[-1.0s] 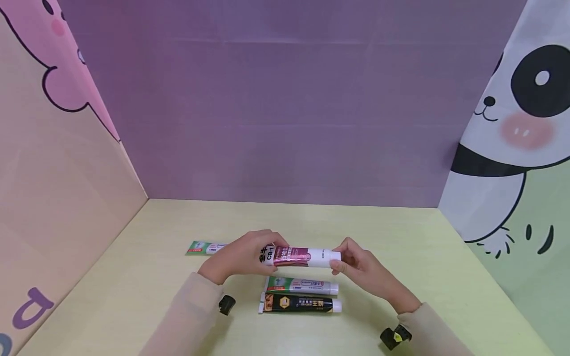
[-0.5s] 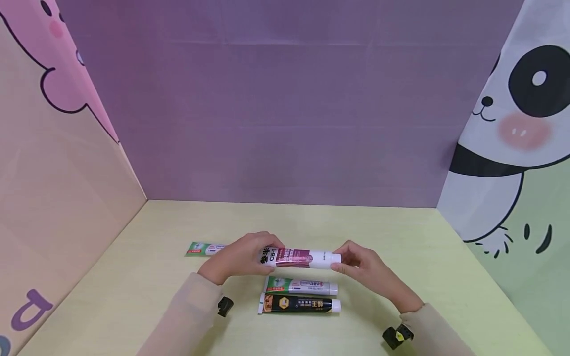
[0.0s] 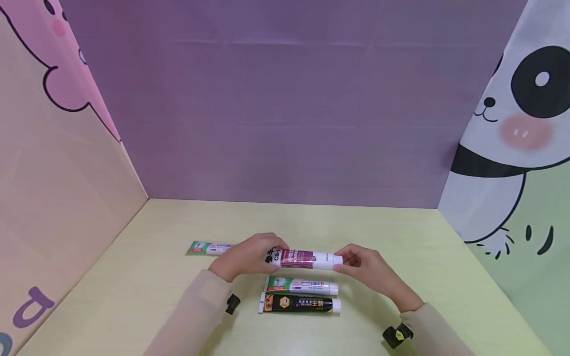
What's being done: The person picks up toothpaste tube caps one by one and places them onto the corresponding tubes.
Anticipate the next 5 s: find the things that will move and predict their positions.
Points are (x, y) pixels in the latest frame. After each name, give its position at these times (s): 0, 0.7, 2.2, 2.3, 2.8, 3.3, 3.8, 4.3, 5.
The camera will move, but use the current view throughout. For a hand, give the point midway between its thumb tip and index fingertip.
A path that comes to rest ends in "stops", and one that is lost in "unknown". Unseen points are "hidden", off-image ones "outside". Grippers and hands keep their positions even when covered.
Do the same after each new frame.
green and white toothpaste tube: (216, 248) (216, 248) (216, 248) (216, 248) (216, 248) (216, 248) (225, 250) (223, 253) (228, 253)
left hand: (276, 258) (275, 261) (272, 264) (271, 264) (257, 250) (233, 247) (225, 250) (221, 254) (228, 253)
right hand: (326, 261) (324, 269) (323, 269) (323, 268) (327, 263) (333, 259) (342, 253) (348, 250) (347, 248)

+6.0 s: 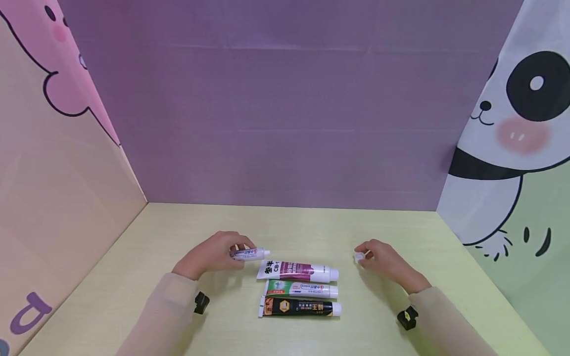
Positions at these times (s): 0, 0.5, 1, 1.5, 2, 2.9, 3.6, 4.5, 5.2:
green and white toothpaste tube: (242, 254) (250, 256) (261, 258) (272, 263) (281, 266) (293, 271) stops
small white toothpaste cap: (359, 256) (358, 259) (352, 261) (343, 265) (334, 269) (326, 272) stops
left hand: (242, 254) (249, 256) (258, 258) (268, 263) (277, 265) (288, 271) (292, 273) stops
right hand: (348, 256) (346, 257) (341, 261) (333, 264) (324, 269) (316, 272) (313, 272) (315, 262) (316, 271)

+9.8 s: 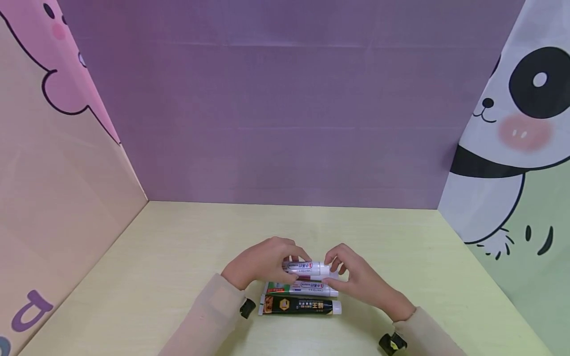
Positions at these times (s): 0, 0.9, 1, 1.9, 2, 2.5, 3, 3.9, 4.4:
green and white toothpaste tube: (296, 268) (294, 268) (294, 267) (294, 267) (294, 266) (297, 268) (299, 264) (300, 246) (300, 250)
small white toothpaste cap: (325, 269) (323, 266) (323, 266) (325, 266) (324, 265) (331, 268) (334, 265) (331, 249) (331, 253)
left hand: (295, 268) (294, 268) (294, 268) (295, 266) (294, 265) (275, 267) (270, 263) (274, 246) (277, 248)
right hand: (316, 270) (315, 267) (315, 268) (309, 268) (310, 267) (317, 271) (320, 267) (318, 249) (318, 251)

